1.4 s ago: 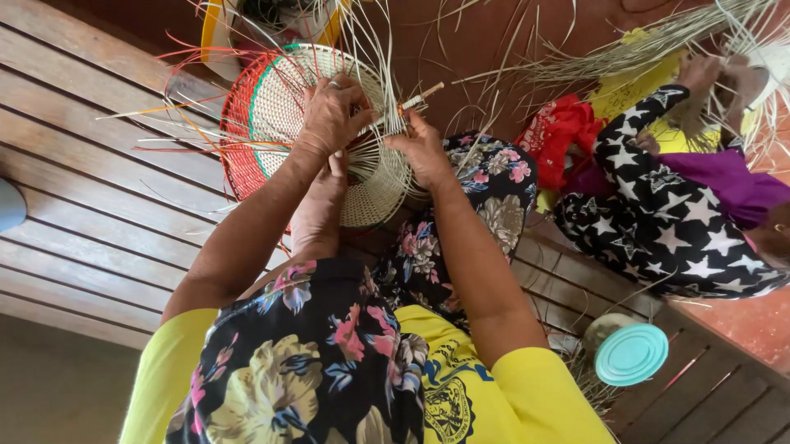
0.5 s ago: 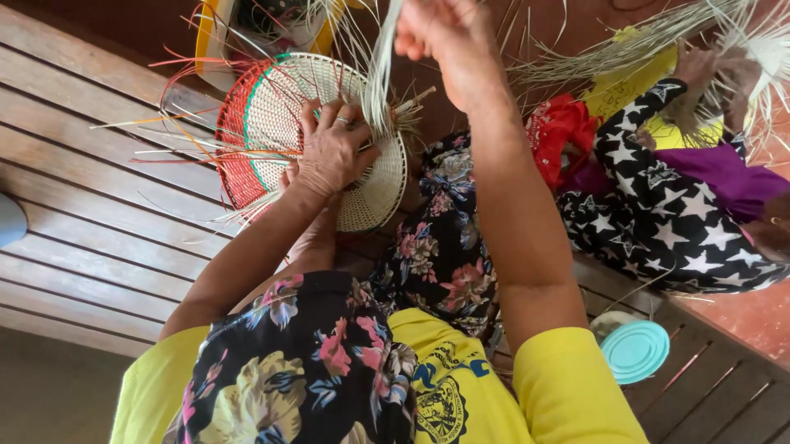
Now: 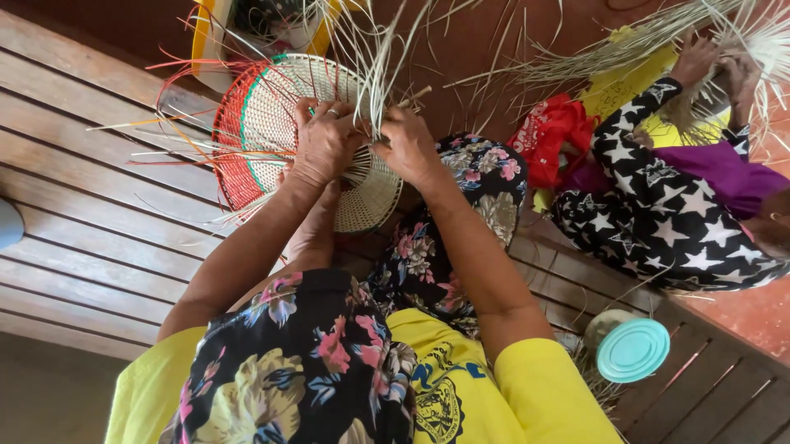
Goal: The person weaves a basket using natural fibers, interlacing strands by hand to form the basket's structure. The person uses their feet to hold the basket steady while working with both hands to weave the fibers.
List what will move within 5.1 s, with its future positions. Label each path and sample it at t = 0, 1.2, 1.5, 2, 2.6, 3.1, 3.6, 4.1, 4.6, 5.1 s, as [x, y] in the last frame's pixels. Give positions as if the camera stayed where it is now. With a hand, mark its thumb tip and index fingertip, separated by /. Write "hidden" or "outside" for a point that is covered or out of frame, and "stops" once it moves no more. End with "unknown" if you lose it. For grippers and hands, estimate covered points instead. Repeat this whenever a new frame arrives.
bunch of pale weaving fibers: [378, 76] [379, 83] [395, 95] [404, 105] [393, 88] [391, 93] [399, 93] [389, 93] stops
left hand: [364, 136]/[360, 130] [373, 137]/[364, 138] [369, 142]/[366, 140] [368, 145]/[367, 142] [376, 143]/[364, 145] [371, 144]/[366, 139] [375, 147]/[369, 142] [371, 147]/[364, 144] [372, 142]/[364, 143] [378, 145]/[370, 144]
right hand: [372, 147]/[379, 139] [373, 135]/[387, 137] [378, 152]/[381, 144] [372, 148]/[378, 140] [373, 136]/[387, 137] [373, 141]/[376, 135] [385, 145]/[386, 136] [378, 139]/[380, 136] [383, 132]/[386, 126] [385, 133]/[388, 127]

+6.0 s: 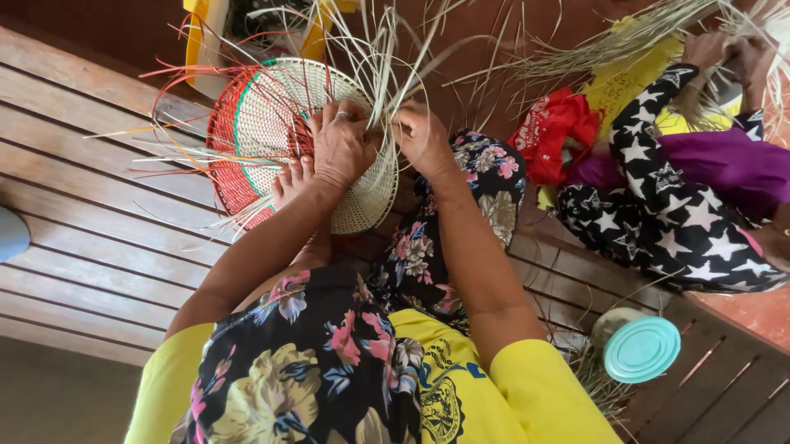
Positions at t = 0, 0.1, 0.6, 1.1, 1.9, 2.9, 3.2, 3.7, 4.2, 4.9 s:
bunch of pale weaving fibers: [384, 86] [381, 88] [386, 82] [381, 80] [358, 58] [351, 58] [351, 75] [384, 97] [405, 97] [367, 91]
left hand: [382, 135]/[368, 136] [379, 134]/[370, 136] [378, 137]/[369, 134] [381, 135]/[373, 132] [366, 72]/[366, 80] [352, 76]/[313, 36] [334, 84]/[311, 56] [390, 134]/[398, 91] [390, 146]/[399, 94] [400, 118]/[384, 111]
right hand: [388, 125]/[391, 126] [387, 128]/[394, 130] [390, 127]/[385, 118] [384, 134]/[381, 126] [338, 144]/[344, 131] [416, 154]/[442, 98] [403, 138]/[394, 111] [409, 93]/[403, 83] [386, 118]/[383, 110] [381, 126]/[386, 127]

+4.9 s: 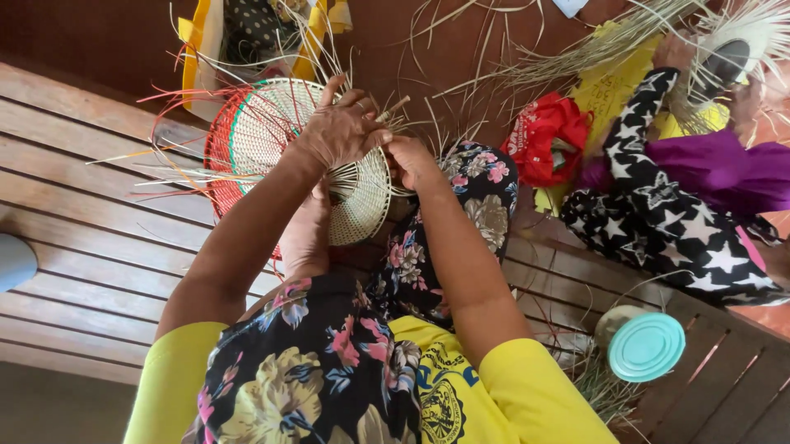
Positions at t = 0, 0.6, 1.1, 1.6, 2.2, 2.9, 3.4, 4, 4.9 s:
bunch of pale weaving fibers: [358, 111] [354, 106] [325, 95] [324, 92] [334, 91] [328, 92] [309, 92] [306, 92] [316, 87]
left hand: [391, 135]/[376, 130] [403, 137]/[389, 132] [372, 132]/[365, 129] [374, 142]/[366, 144] [392, 123]/[403, 118] [357, 127]/[392, 120] [371, 137]/[358, 138] [372, 142]/[358, 143] [377, 116]/[372, 102]
right hand: [374, 143]/[378, 144] [382, 143]/[376, 137] [373, 133]/[371, 128] [377, 139]/[376, 133] [383, 138]/[381, 140] [374, 139]/[375, 130] [377, 132]/[372, 130] [374, 130]/[367, 128] [371, 133]/[365, 132]

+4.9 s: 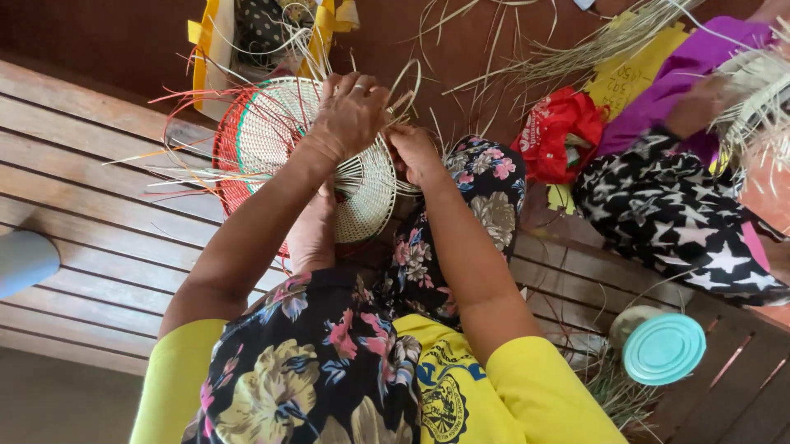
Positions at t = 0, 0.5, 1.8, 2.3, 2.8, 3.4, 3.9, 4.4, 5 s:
bunch of pale weaving fibers: [328, 86] [322, 83] [341, 94] [323, 82] [321, 78] [311, 76] [319, 80] [349, 110] [359, 114]
left hand: [388, 113]/[383, 100] [396, 103]/[372, 120] [435, 125]/[454, 120] [392, 104]/[371, 120] [401, 125]/[376, 105] [380, 133]/[365, 134] [379, 141]/[370, 141] [343, 147]/[342, 148] [367, 142]/[353, 138]
right hand: [382, 131]/[377, 130] [384, 135]/[387, 140] [388, 130]/[391, 142] [368, 138]/[373, 144] [378, 137]/[395, 142] [383, 132]/[383, 130] [383, 129]/[379, 127] [378, 139]/[376, 138] [377, 145]/[379, 133]

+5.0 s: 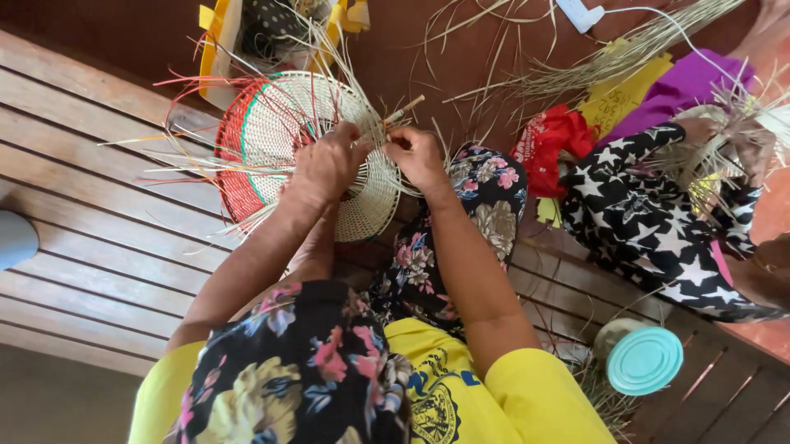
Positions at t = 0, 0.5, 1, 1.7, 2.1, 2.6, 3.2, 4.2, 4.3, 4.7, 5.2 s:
left hand: [373, 142]/[358, 138] [359, 155]/[351, 153] [353, 167]/[340, 167] [345, 166]/[334, 168] [344, 167]/[333, 168] [347, 161]/[337, 161] [356, 146]/[343, 147] [343, 161]/[334, 164] stops
right hand: [380, 146]/[383, 135] [392, 146]/[393, 124] [399, 136]/[398, 135] [391, 152]/[386, 137] [390, 150]/[387, 136] [389, 142]/[386, 134] [385, 126]/[384, 134] [388, 141]/[388, 139] [389, 141]/[389, 138] [385, 141]/[387, 133] [389, 134]/[390, 130]

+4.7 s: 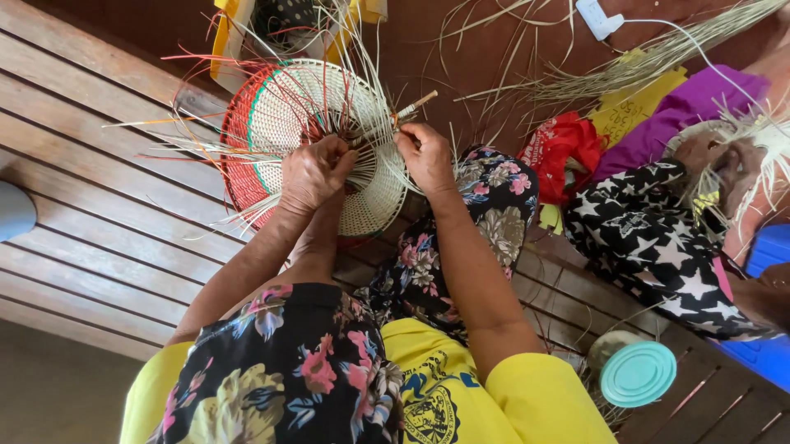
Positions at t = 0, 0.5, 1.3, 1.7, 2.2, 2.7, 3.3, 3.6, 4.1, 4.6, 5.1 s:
left hand: [352, 156]/[344, 159] [351, 154]/[346, 155] [351, 156]/[346, 156] [349, 154]/[343, 153] [344, 153]/[342, 150] [345, 158]/[339, 160] [367, 148]/[356, 147] [365, 145]/[355, 143] stops
right hand: [395, 136]/[398, 128] [401, 129]/[401, 125] [399, 133]/[399, 127] [398, 131]/[396, 125] [395, 125]/[393, 122] [379, 139]/[388, 123] [371, 140]/[379, 120] [370, 140]/[377, 120] [379, 143]/[389, 121] stops

